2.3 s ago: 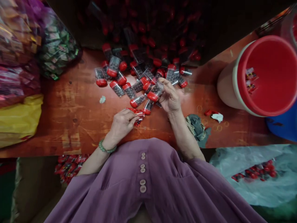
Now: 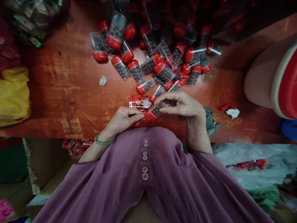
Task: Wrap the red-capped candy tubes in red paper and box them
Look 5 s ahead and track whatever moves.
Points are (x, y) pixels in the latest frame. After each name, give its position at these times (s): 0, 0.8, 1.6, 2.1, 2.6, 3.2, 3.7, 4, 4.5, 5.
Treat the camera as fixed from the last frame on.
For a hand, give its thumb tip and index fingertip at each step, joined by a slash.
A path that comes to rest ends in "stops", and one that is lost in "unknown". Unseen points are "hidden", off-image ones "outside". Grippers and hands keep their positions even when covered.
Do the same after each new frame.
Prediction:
red-capped candy tube: (155, 111) (154, 110) (150, 105) (138, 105) (137, 105) (62, 163) hidden hidden hidden hidden
red paper wrapper: (140, 120) (141, 117) (135, 105) (122, 96) (128, 101) (65, 161) hidden hidden hidden hidden
left hand: (146, 116)/(146, 118) (149, 117)/(149, 118) (136, 116)/(137, 107) (130, 102)/(129, 107) (137, 110)/(140, 109) (75, 161)/(69, 163) (133, 118)/(133, 112) (136, 117)/(136, 111) (136, 112)/(137, 106) (145, 120)/(145, 120)
right hand: (160, 111)/(155, 105) (151, 112)/(148, 107) (152, 108)/(153, 98) (140, 110)/(140, 100) (135, 113)/(135, 99) (142, 113)/(140, 108) (143, 113)/(140, 110) (142, 114)/(141, 113) (143, 111)/(146, 105) (156, 117)/(155, 118)

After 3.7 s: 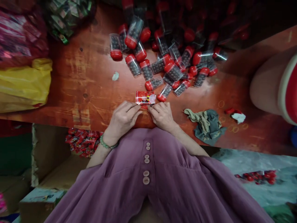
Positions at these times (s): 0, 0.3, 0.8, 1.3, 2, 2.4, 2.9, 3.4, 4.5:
red-capped candy tube: (181, 88) (181, 88) (181, 88) (181, 88) (181, 88) (181, 88) (181, 87) (186, 97) (168, 120)
red paper wrapper: hidden hidden hidden hidden (155, 118) (160, 124) (161, 113) (157, 113) (157, 117)
left hand: (141, 112)/(142, 107) (144, 113)/(143, 106) (144, 108)/(144, 103) (152, 115)/(151, 117) (158, 119)/(156, 118) (164, 122)/(162, 123) (164, 115)/(154, 117) (158, 111)/(156, 113) (155, 118)/(163, 114)
right hand: (150, 110)/(147, 108) (149, 110)/(147, 111) (150, 108)/(153, 102) (162, 113)/(161, 116) (158, 115)/(156, 114) (161, 118)/(158, 119) (182, 89)/(186, 83) (185, 91)/(188, 83) (166, 113)/(162, 113)

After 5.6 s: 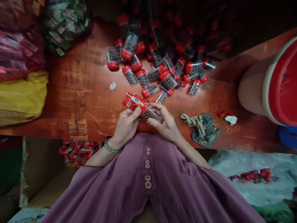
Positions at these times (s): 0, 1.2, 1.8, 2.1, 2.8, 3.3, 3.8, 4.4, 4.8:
red-capped candy tube: (150, 113) (148, 107) (146, 108) (147, 109) (149, 111) (146, 111) (140, 113) (68, 159) hidden
red paper wrapper: (134, 102) (132, 94) (132, 96) (133, 96) (136, 99) (135, 98) (134, 108) (68, 157) hidden
left hand: (143, 107)/(143, 109) (144, 100)/(144, 101) (142, 102)/(140, 102) (141, 103)/(143, 103) (145, 107)/(145, 106) (141, 108)/(144, 111) (138, 111)/(142, 111) (78, 160)/(76, 162) (116, 138)/(115, 135)
right hand: (147, 120)/(146, 106) (143, 113)/(144, 102) (142, 114)/(142, 103) (142, 114)/(145, 98) (143, 117)/(145, 106) (143, 115)/(146, 107) (137, 122)/(141, 111) (151, 121)/(152, 116) (156, 119)/(154, 117)

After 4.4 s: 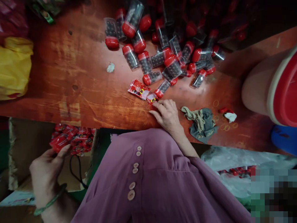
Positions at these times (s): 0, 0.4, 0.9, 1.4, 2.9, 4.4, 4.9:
red-capped candy tube: (162, 89) (162, 89) (162, 89) (162, 90) (159, 115) (145, 104) (144, 102)
red paper wrapper: (152, 100) (151, 102) (147, 108) (143, 105) (148, 112) (128, 93) (126, 89)
left hand: (70, 146)/(68, 149) (112, 125)/(111, 123) (151, 109)/(145, 118) (146, 107)/(142, 111) (145, 112)/(147, 112) (138, 96)/(140, 101) (139, 94)/(140, 94)
right hand: (150, 111)/(152, 106) (155, 110)/(153, 109) (145, 120)/(145, 118) (166, 94)/(156, 88) (156, 111)/(151, 107) (144, 111)/(141, 95) (141, 108)/(141, 97)

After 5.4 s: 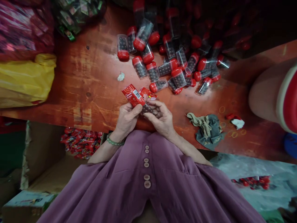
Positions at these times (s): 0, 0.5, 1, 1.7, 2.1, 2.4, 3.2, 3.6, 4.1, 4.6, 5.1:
red-capped candy tube: (148, 108) (144, 109) (139, 118) hidden hidden hidden hidden hidden hidden hidden hidden
red paper wrapper: (133, 96) (131, 103) (132, 114) hidden hidden hidden hidden hidden hidden hidden hidden
red-capped candy tube: (159, 85) (159, 85) (159, 85) (159, 85) (159, 85) (158, 85) (164, 93) (168, 104) (169, 116) (167, 115) (166, 115)
red paper wrapper: hidden hidden hidden hidden hidden hidden (147, 103) (148, 105) (154, 110) (154, 112) (154, 114)
left hand: (144, 104)/(146, 103) (140, 108)/(142, 107) (141, 120)/(143, 121) (109, 123)/(105, 116) (144, 110)/(150, 104) (144, 107)/(147, 106) (145, 104)/(145, 109) (147, 104)/(146, 107) (152, 111)/(153, 111) (152, 114)/(156, 114) (153, 117)/(159, 116)
right hand: (144, 114)/(147, 103) (140, 117)/(143, 106) (134, 129)/(142, 121) (152, 108)/(145, 104) (151, 112)/(144, 108) (161, 95)/(154, 88) (169, 90)/(164, 83) (169, 102)/(165, 93) (169, 114)/(157, 103) (166, 114)/(154, 105) (162, 113)/(156, 110)

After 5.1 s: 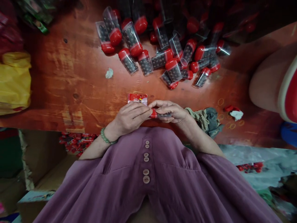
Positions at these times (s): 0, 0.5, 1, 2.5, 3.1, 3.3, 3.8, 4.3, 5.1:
red-capped candy tube: (160, 114) (156, 110) (145, 106) (139, 103) (136, 99) (137, 99) (136, 101) (140, 101) (136, 103)
red paper wrapper: (148, 113) (145, 108) (128, 98) (120, 89) (116, 80) (116, 81) (118, 85) (125, 88) (128, 98)
left hand: (148, 117)/(154, 115) (148, 120)/(141, 98) (139, 105)/(139, 103) (131, 94)/(135, 94) (122, 91)/(128, 93) (123, 91)/(129, 92) (126, 94)/(130, 95) (131, 96)/(136, 97) (135, 101)/(138, 98)
right hand: (157, 111)/(150, 108) (154, 110)/(150, 103) (139, 114)/(139, 97) (136, 107)/(136, 99) (135, 103)/(133, 93) (134, 103)/(134, 87) (136, 105)/(130, 90) (136, 105)/(136, 93) (132, 111)/(138, 99)

